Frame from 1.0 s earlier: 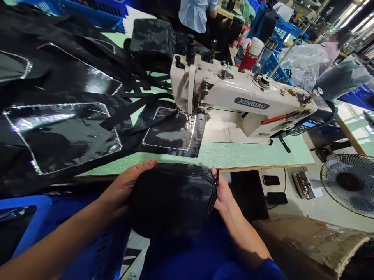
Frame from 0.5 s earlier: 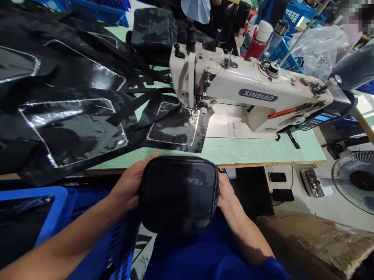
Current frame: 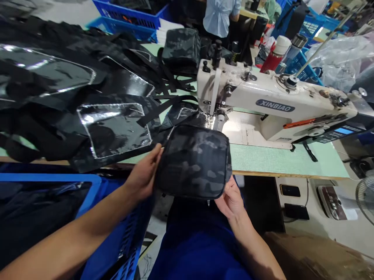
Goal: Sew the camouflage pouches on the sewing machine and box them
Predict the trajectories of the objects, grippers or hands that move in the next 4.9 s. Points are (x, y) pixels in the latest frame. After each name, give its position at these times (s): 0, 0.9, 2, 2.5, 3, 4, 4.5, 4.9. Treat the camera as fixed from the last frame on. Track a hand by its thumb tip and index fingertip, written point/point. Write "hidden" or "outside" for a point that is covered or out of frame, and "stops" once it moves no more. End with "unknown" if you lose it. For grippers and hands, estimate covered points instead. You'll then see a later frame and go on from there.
camouflage zip pouch: (193, 163) (164, 142) (174, 147) (173, 147) (163, 161) (172, 132) (167, 130) (166, 129)
camouflage panel with clear window: (114, 131) (112, 130) (90, 45) (67, 55) stops
camouflage panel with clear window: (181, 117) (181, 117) (181, 117) (181, 117) (181, 117) (181, 117) (202, 140) (202, 138)
left hand: (165, 148)/(173, 148) (119, 94)/(112, 99) outside (164, 128)/(155, 120) (143, 137)/(134, 126) (191, 159)/(201, 146) (195, 153)/(198, 148) (195, 149)/(198, 145)
right hand: (224, 183)/(222, 172) (196, 137)/(197, 140) (203, 141)/(201, 143) (200, 138)/(201, 142) (194, 143)/(197, 148) (197, 140)/(198, 137) (207, 151)/(205, 144) (204, 153)/(199, 146)

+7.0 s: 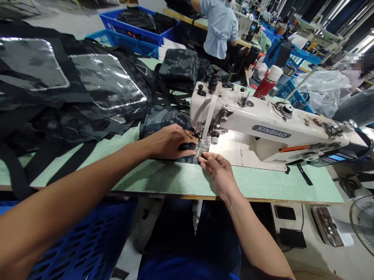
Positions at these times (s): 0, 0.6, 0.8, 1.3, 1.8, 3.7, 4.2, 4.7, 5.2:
camouflage zip pouch: (166, 127) (168, 127) (167, 127) (168, 127) (170, 114) (162, 161) (165, 159) (165, 157) (169, 154)
camouflage panel with clear window: (190, 153) (191, 154) (189, 154) (191, 153) (187, 140) (167, 180) (171, 177) (169, 172) (163, 172)
left hand: (194, 151)/(196, 146) (189, 154)/(194, 147) (191, 154)/(193, 147) (190, 153)/(195, 147) (194, 141)/(193, 138) unknown
right hand: (204, 154)/(205, 155) (199, 160)/(199, 158) (197, 158)/(196, 156) (197, 168)/(192, 164) (201, 155)/(197, 153) (189, 161)/(189, 161) (198, 167)/(194, 164) (200, 163)/(194, 158) (203, 161)/(201, 166)

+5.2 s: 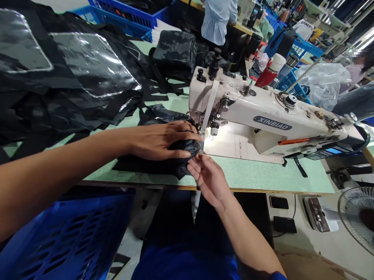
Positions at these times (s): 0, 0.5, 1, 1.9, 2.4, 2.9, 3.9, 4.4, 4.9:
camouflage zip pouch: (167, 145) (163, 143) (164, 144) (165, 127) (168, 114) (162, 119) (157, 151) (158, 150) (163, 149)
camouflage panel with clear window: (161, 163) (169, 162) (170, 163) (172, 148) (177, 133) (172, 138) (161, 168) (167, 166) (167, 163)
left hand: (187, 150)/(201, 141) (181, 162)/(186, 153) (184, 159)/(187, 154) (188, 146)/(188, 141) (193, 133)/(190, 130) (194, 131)/(189, 127) unknown
right hand: (202, 153)/(200, 158) (199, 166)/(198, 166) (191, 167)/(190, 166) (193, 161)/(190, 156) (198, 146)/(194, 145) (203, 141)/(198, 142) (196, 152)/(197, 150) (202, 144)/(201, 145) (202, 145)/(201, 145)

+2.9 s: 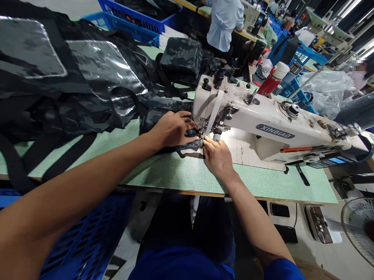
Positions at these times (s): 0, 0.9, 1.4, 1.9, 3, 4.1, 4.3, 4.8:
camouflage zip pouch: (165, 122) (160, 154) (161, 153) (165, 152) (172, 149) (174, 139) (174, 136) (178, 140)
camouflage panel with clear window: (174, 142) (162, 171) (168, 169) (168, 167) (169, 164) (173, 149) (173, 147) (176, 151)
right hand: (205, 146)/(200, 145) (197, 156)/(198, 154) (204, 149)/(203, 149) (204, 149)/(203, 149) (215, 162)/(201, 154) (214, 149)/(204, 145) (213, 151)/(205, 147) (194, 176)/(197, 178)

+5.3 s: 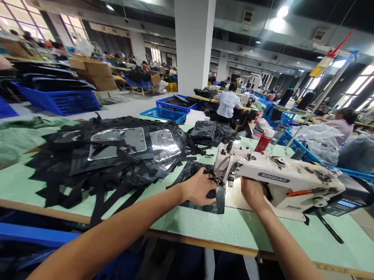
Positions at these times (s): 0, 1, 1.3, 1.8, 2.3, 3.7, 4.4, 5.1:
camouflage zip pouch: (198, 187) (196, 184) (197, 183) (195, 184) (195, 183) (199, 168) (194, 174) (189, 198)
camouflage panel with clear window: (198, 194) (193, 193) (195, 190) (198, 195) (197, 194) (199, 179) (194, 190) (188, 216)
left hand: (215, 200)/(212, 192) (215, 198)/(217, 192) (211, 200)/(214, 192) (206, 198)/(211, 191) (207, 198)/(212, 193) (213, 183)/(214, 179) (215, 183)/(212, 177) (214, 180)/(209, 182)
right hand: (241, 177)/(237, 181) (218, 188)/(217, 189) (219, 192)/(216, 196) (217, 214)/(212, 207) (211, 202)/(212, 203) (220, 192)/(217, 194) (217, 191)/(218, 193) (208, 207)/(207, 201)

